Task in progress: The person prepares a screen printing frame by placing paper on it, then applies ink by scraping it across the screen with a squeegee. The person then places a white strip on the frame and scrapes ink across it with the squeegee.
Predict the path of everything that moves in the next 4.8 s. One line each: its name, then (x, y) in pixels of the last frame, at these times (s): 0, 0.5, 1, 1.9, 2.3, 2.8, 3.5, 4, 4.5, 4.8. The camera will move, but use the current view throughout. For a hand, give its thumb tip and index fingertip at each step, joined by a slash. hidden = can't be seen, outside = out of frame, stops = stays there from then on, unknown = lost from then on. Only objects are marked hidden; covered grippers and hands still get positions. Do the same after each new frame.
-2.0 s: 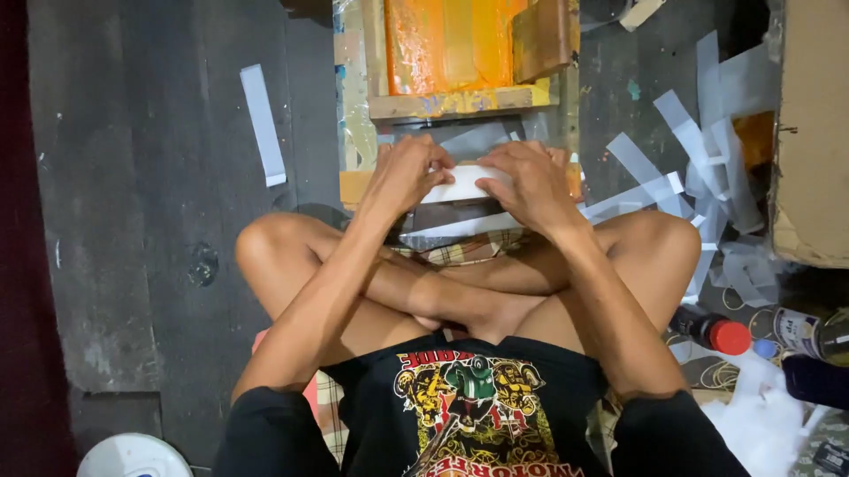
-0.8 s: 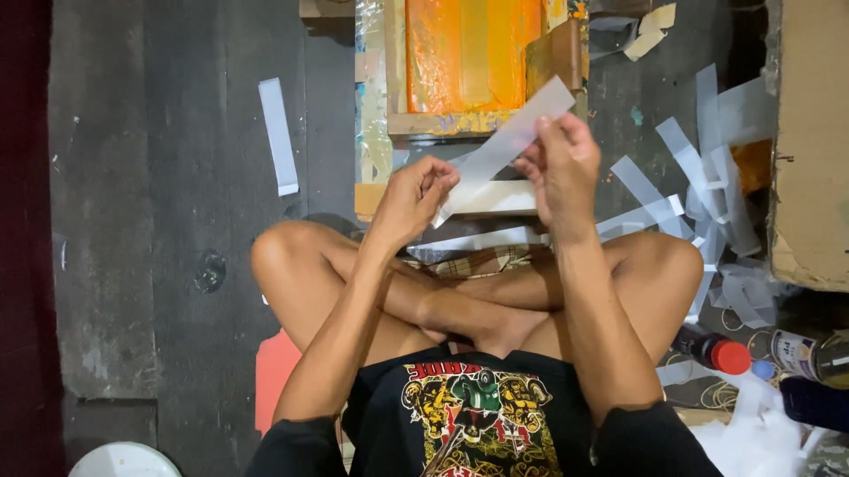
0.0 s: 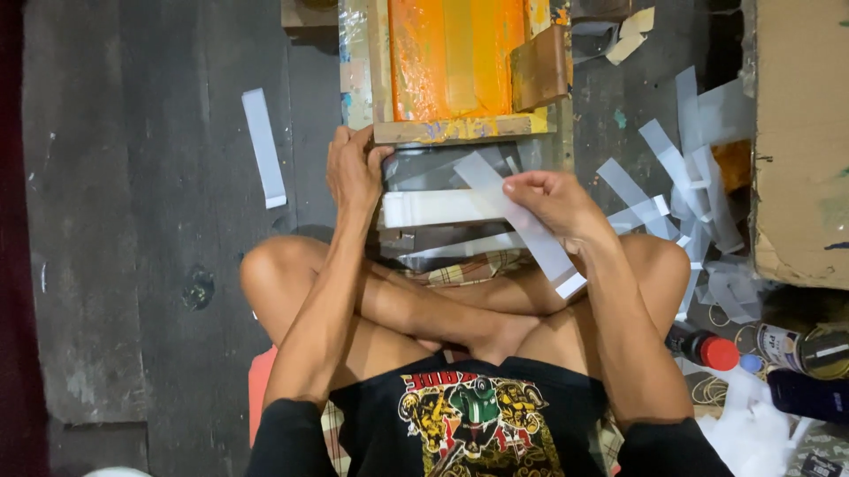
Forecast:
translucent white strip: (520, 221) (478, 116) (473, 91) (470, 82) hidden hidden hidden hidden hidden hidden
wooden screen printing frame with orange ink: (460, 42) outside outside (485, 3) (466, 37) (458, 40) stops
wooden squeegee: (540, 68) (540, 68) (540, 68) (540, 68) (540, 68) (540, 68) (455, 17) outside (466, 93) (469, 124)
left hand: (391, 146)/(380, 132) (383, 72)/(366, 53) (379, 33)/(358, 17) (382, 45)/(358, 27) (400, 130)/(387, 112) (401, 123)/(368, 94) (424, 55)/(411, 10) (420, 3)/outside (429, 102)/(444, 83) (444, 141)/(447, 129)
right hand: (511, 190)/(510, 186) (500, 133)/(495, 121) (474, 165)/(472, 154) (481, 161)/(471, 148) (496, 158)/(487, 157) (526, 123)/(521, 119) (467, 32)/(461, 4) (462, 3)/outside (481, 91)/(481, 87) (487, 135)/(492, 125)

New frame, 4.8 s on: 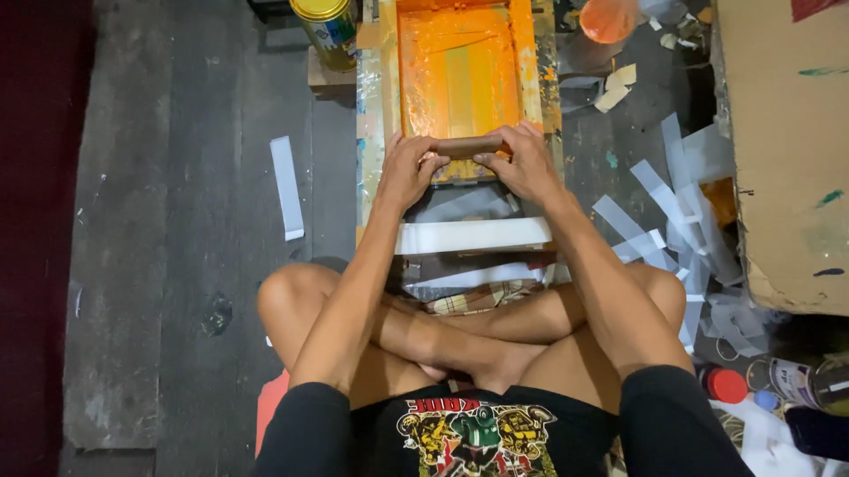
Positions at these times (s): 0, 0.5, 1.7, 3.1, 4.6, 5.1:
wooden squeegee: (464, 146) (466, 146) (449, 81) (457, 123) (464, 153) (465, 149)
left hand: (443, 161)/(446, 151) (445, 163)/(442, 154) (422, 93)/(428, 80) (428, 139)/(435, 125) (437, 165)/(443, 158) (441, 161)/(441, 153)
right hand: (480, 154)/(484, 146) (479, 159)/(485, 146) (461, 89)/(460, 83) (467, 129)/(467, 125) (479, 159)/(482, 156) (477, 156)/(482, 152)

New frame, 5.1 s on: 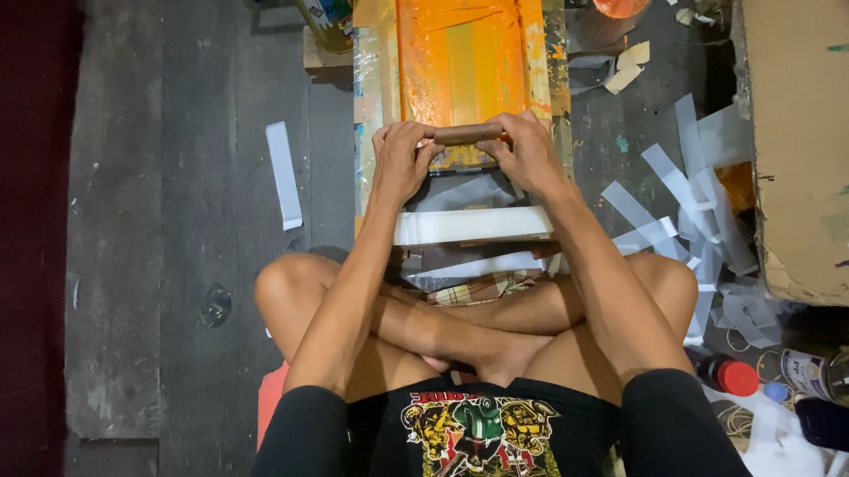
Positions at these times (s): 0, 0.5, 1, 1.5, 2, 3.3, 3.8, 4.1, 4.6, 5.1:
wooden squeegee: (466, 134) (460, 108) (449, 34) (459, 98) (473, 140) (449, 37) (457, 126) (467, 140) (467, 144) (457, 101)
left hand: (441, 147)/(441, 139) (428, 115)/(438, 101) (423, 36)/(424, 25) (430, 111)/(435, 95) (443, 153)/(444, 146) (420, 41)/(421, 24) (427, 137)/(434, 121) (435, 152)/(440, 145) (434, 154)/(439, 146) (425, 112)/(430, 94)
right hand: (478, 142)/(483, 138) (478, 110)/(472, 101) (468, 34)/(460, 11) (474, 90)/(464, 90) (490, 145)/(485, 137) (469, 35)/(460, 17) (480, 117)/(464, 115) (492, 149)/(482, 136) (486, 152)/(479, 139) (481, 100)/(469, 88)

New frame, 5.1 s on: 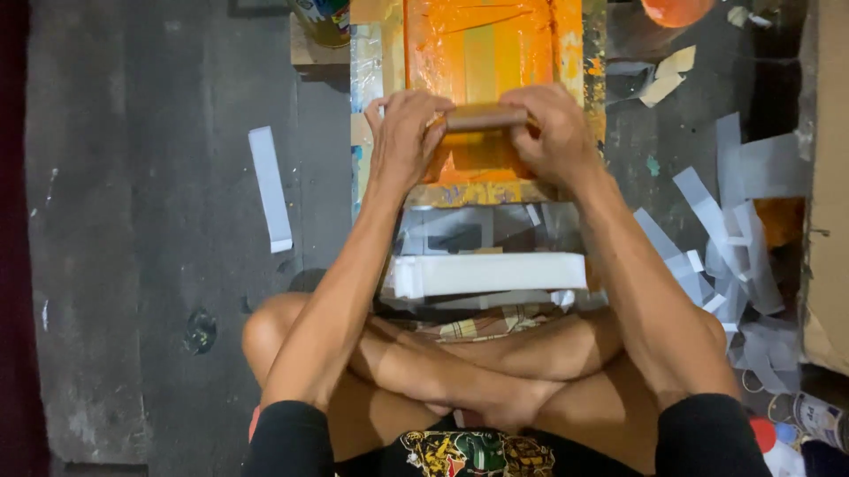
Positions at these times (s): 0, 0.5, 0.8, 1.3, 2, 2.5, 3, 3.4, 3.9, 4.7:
wooden squeegee: (484, 119) (475, 49) (483, 95) (493, 172) (491, 164) (478, 64) (481, 77) (488, 169) (493, 184) (483, 78)
left hand: (443, 129)/(450, 110) (432, 52)/(438, 34) (441, 101)/(448, 87) (454, 184)/(458, 181) (454, 170)/(457, 165) (435, 68)/(443, 48) (441, 79)/(445, 66) (450, 170)/(456, 162) (456, 196)/(457, 187) (443, 77)/(448, 61)
right hand: (515, 120)/(501, 106) (505, 50)/(496, 24) (518, 91)/(504, 71) (521, 179)/(513, 167) (516, 173)/(506, 158) (505, 66)/(498, 41) (514, 73)/(505, 55) (521, 171)/(513, 169) (522, 192)/(515, 189) (516, 82)/(506, 56)

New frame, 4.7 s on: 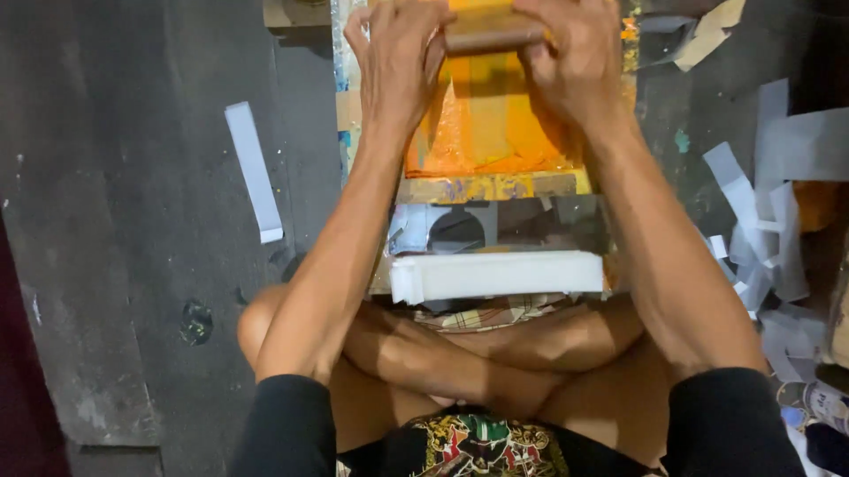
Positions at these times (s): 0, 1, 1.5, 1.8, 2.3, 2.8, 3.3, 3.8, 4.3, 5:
wooden squeegee: (492, 36) (497, 162) (503, 186) (505, 174) (489, 29) (492, 73) (502, 181) (501, 186) (495, 103) (487, 73)
left hand: (444, 35)/(450, 15) (450, 161)/(458, 152) (461, 185)/(465, 181) (459, 167)/(465, 153) (439, 26)/(450, 11) (447, 75)/(458, 53) (456, 178)/(468, 167) (459, 182)/(470, 174) (448, 104)/(462, 86) (441, 75)/(454, 53)
right hand: (531, 40)/(520, 7) (533, 164)/(521, 146) (533, 181)/(527, 173) (534, 161)/(520, 154) (518, 26)/(514, 6) (538, 64)/(512, 45) (535, 177)/(528, 161) (521, 178)/(522, 169) (532, 97)/(517, 75) (540, 68)/(512, 50)

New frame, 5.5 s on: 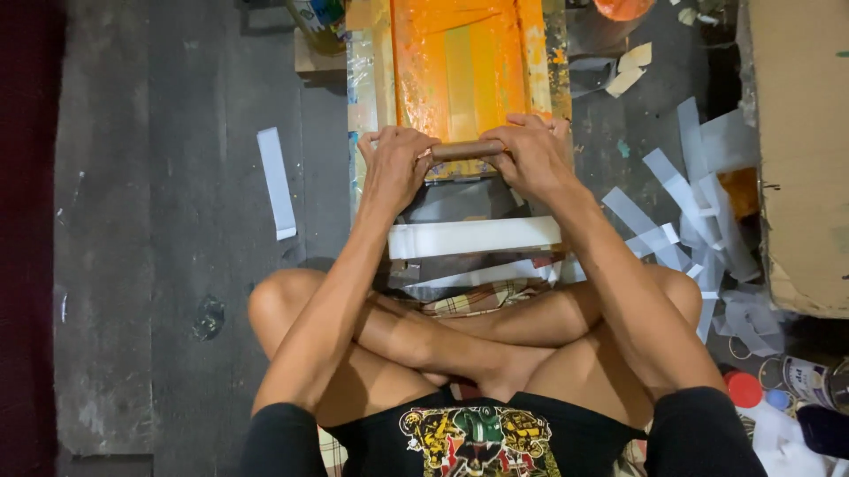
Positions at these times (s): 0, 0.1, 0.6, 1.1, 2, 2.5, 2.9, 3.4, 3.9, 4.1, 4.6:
wooden squeegee: (467, 150) (467, 156) (464, 151) (448, 59) (458, 128) (470, 162) (467, 158) (461, 140) stops
left hand: (431, 161)/(438, 153) (432, 165)/(439, 158) (432, 159)/(442, 144) (417, 77)/(424, 55) (424, 140)/(437, 124) (437, 166)/(447, 155) (433, 169)/(441, 143) (621, 194)/(626, 147) (578, 140)/(573, 114) (591, 143)/(606, 131) (574, 134)/(557, 182)
right hand: (496, 154)/(485, 140) (494, 160)/(484, 149) (483, 150)/(477, 142) (473, 65)/(460, 48) (492, 136)/(475, 120) (496, 165)/(484, 151) (497, 162)/(485, 131) (609, 183)/(598, 151) (604, 200)/(580, 163) (650, 179)/(628, 160) (655, 167)/(611, 189)

